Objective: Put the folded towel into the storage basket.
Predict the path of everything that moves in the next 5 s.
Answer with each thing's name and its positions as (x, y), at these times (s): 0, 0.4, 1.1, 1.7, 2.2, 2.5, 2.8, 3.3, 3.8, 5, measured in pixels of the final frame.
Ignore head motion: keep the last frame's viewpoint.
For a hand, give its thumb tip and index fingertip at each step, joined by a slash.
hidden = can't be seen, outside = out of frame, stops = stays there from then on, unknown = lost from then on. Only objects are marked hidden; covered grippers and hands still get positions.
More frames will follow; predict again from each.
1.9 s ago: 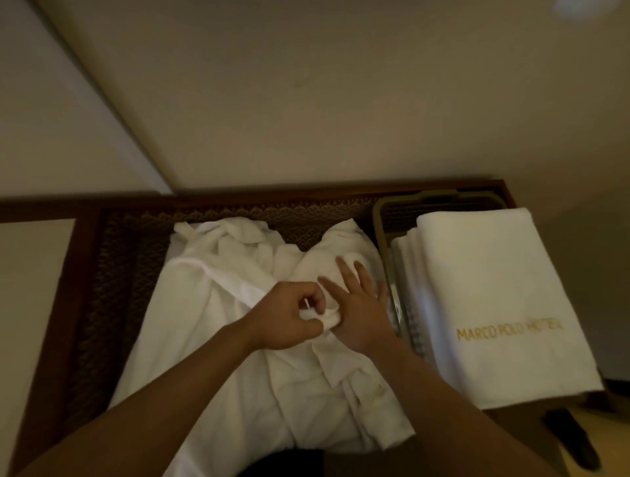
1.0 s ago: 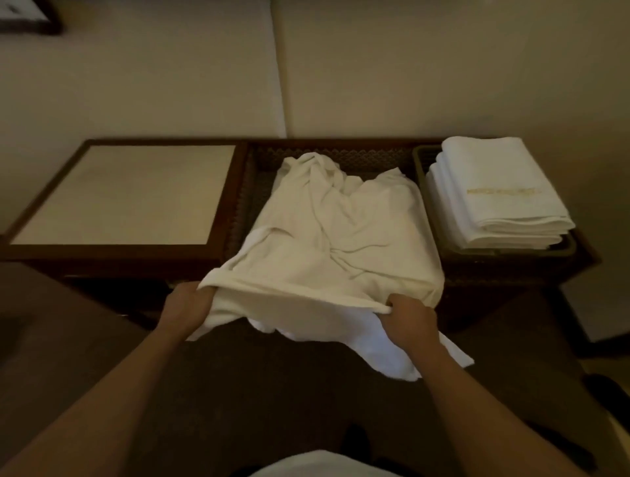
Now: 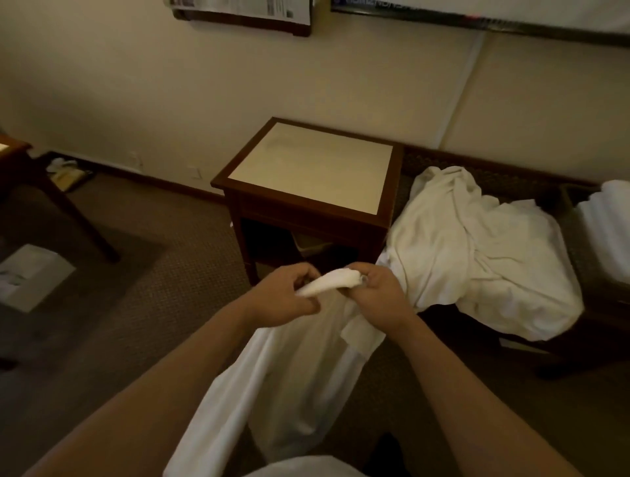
white hotel towel with gold lettering: (295, 369) (325, 333) (327, 355) (313, 356) (304, 342) (301, 352) (310, 371) (309, 370) (326, 340) (320, 335)
left hand: (322, 303)/(325, 286) (304, 334)/(296, 335) (305, 315)/(303, 276) (297, 302)/(304, 303) (304, 294)/(310, 279) (308, 310)/(316, 308) (317, 309)/(321, 312) (323, 311)/(326, 313) (320, 309)/(320, 314) (291, 329)/(294, 334)
right hand: (338, 282)/(331, 276) (346, 301)/(368, 236) (354, 305)/(358, 264) (369, 316)/(362, 312) (324, 301)/(330, 294) (328, 318)/(337, 294) (326, 303)/(337, 290) (334, 302)/(344, 285) (335, 285)/(336, 263) (361, 249)/(366, 228)

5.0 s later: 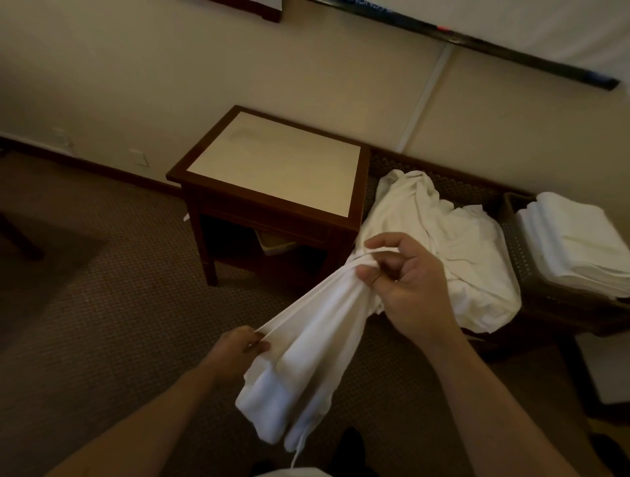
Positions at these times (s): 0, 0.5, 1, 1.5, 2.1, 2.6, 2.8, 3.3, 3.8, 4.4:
white hotel towel with gold lettering: (305, 354) (316, 296) (298, 246) (287, 224) (262, 216) (266, 202) (275, 183) (307, 152) (310, 169) (300, 154)
left hand: (266, 342)/(270, 348) (228, 260)/(235, 262) (237, 199)/(238, 199) (218, 204)/(225, 203) (213, 177)/(219, 179) (214, 159)/(219, 165) (229, 134)/(235, 137) (294, 93)/(286, 96) (297, 118)/(287, 120) (261, 108)/(251, 112)
right hand: (357, 267)/(364, 246) (441, 245)/(444, 237) (397, 235)/(393, 235) (383, 190)/(384, 189) (363, 222)/(369, 222) (376, 191)/(380, 189) (388, 179)/(394, 180) (402, 135)/(405, 138) (385, 148)/(389, 150) (295, 127)/(302, 122)

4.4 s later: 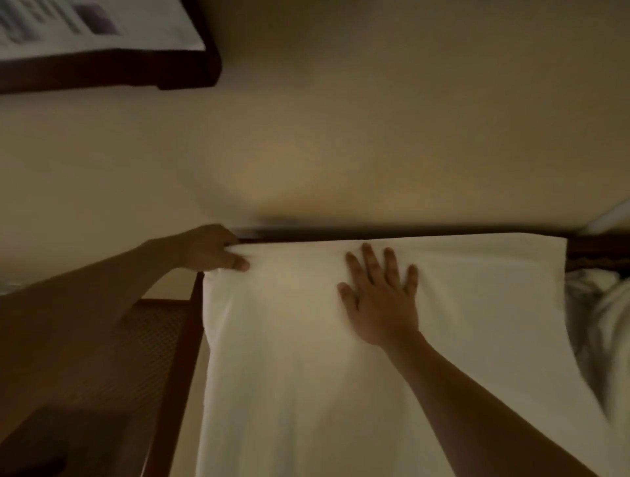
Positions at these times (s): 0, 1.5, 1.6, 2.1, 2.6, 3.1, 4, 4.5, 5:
white hotel towel with gold lettering: (384, 369) (342, 462) (352, 471) outside outside outside outside outside (338, 475)
left hand: (257, 274)/(240, 265) outside/(176, 462) outside outside outside outside outside outside (223, 314)/(208, 304)
right hand: (345, 283)/(354, 251) outside/(283, 444) outside outside outside outside outside outside (146, 438)/(203, 423)

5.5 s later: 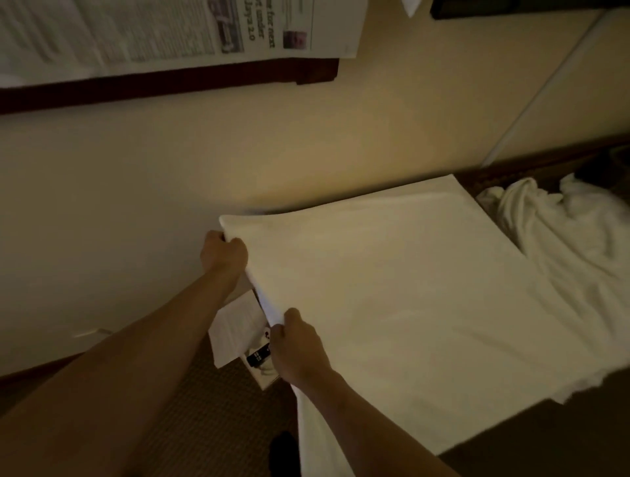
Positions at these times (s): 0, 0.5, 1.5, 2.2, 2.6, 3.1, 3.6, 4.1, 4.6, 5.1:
white hotel towel with gold lettering: (408, 320) (439, 312) (433, 262) (446, 278) (471, 300) (599, 370) (543, 358) (535, 348) (518, 340) (511, 340)
left hand: (234, 244)/(230, 243) (322, 185)/(315, 185) (373, 197)/(360, 188) (417, 233)/(399, 214) (421, 292)/(412, 286) (568, 421)/(561, 418) (494, 473)/(487, 462) (481, 430)/(484, 421) (472, 436)/(461, 437) (471, 437)/(460, 436)
right hand: (278, 324)/(282, 334) (378, 269)/(378, 291) (454, 177)/(456, 185) (435, 220)/(428, 201) (496, 255)/(495, 237) (565, 364)/(546, 390) outside/(613, 412) (620, 381)/(606, 387) (608, 385)/(605, 388) (592, 373)/(594, 386)

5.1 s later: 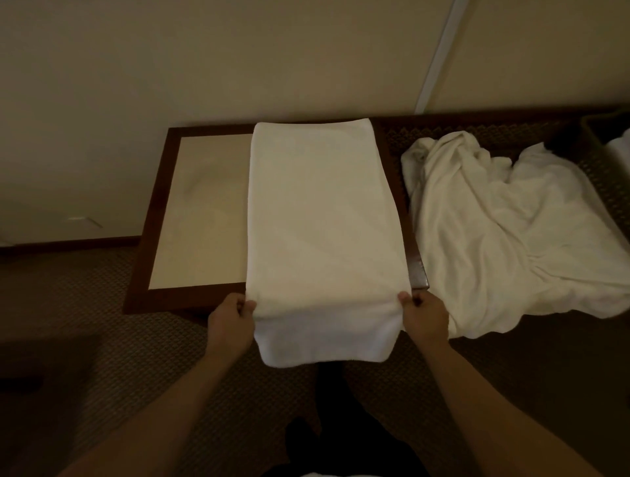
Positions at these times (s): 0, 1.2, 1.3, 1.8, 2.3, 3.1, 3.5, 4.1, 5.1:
white hotel towel with gold lettering: (325, 241) (324, 221) (325, 216) (324, 217) (324, 216) (320, 189) (318, 183) (318, 204) (325, 217)
left hand: (251, 299)/(248, 300) (264, 226)/(251, 237) (263, 223)/(251, 235) (263, 202)/(247, 210) (268, 167)/(253, 178) (271, 144)/(260, 139) (282, 126)/(271, 118) (274, 131)/(265, 123) (248, 308)/(252, 305)
right hand: (404, 292)/(402, 304) (391, 229)/(396, 242) (385, 216)/(392, 230) (377, 189)/(384, 199) (374, 161)/(381, 176) (359, 144)/(368, 130) (342, 125)/(354, 114) (358, 136)/(370, 119) (405, 294)/(410, 296)

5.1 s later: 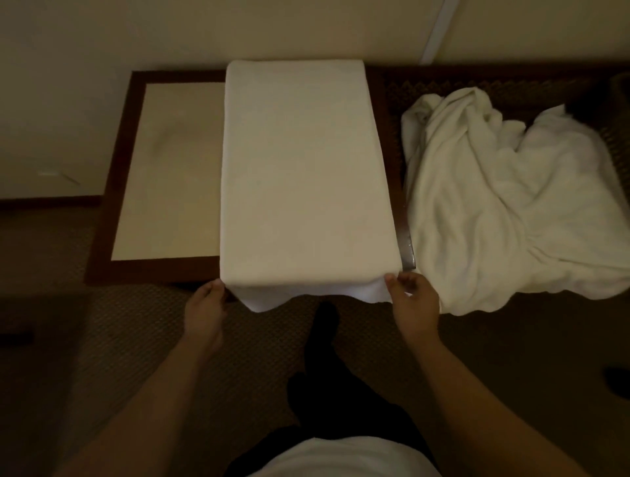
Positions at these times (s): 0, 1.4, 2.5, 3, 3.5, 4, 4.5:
white hotel towel with gold lettering: (305, 187) (308, 216) (298, 239) (297, 175) (300, 154) (299, 133) (304, 132)
left hand: (219, 284)/(225, 280) (240, 315)/(245, 307) (190, 355)/(206, 324) (194, 168)/(199, 173) (252, 206)/(238, 184) (212, 172)/(207, 159) (232, 71)/(224, 79)
right hand: (389, 275)/(394, 277) (365, 296)/(379, 267) (398, 364)/(385, 338) (391, 172)/(390, 184) (342, 216)/(356, 185) (380, 191)/(376, 171) (366, 73)/(375, 80)

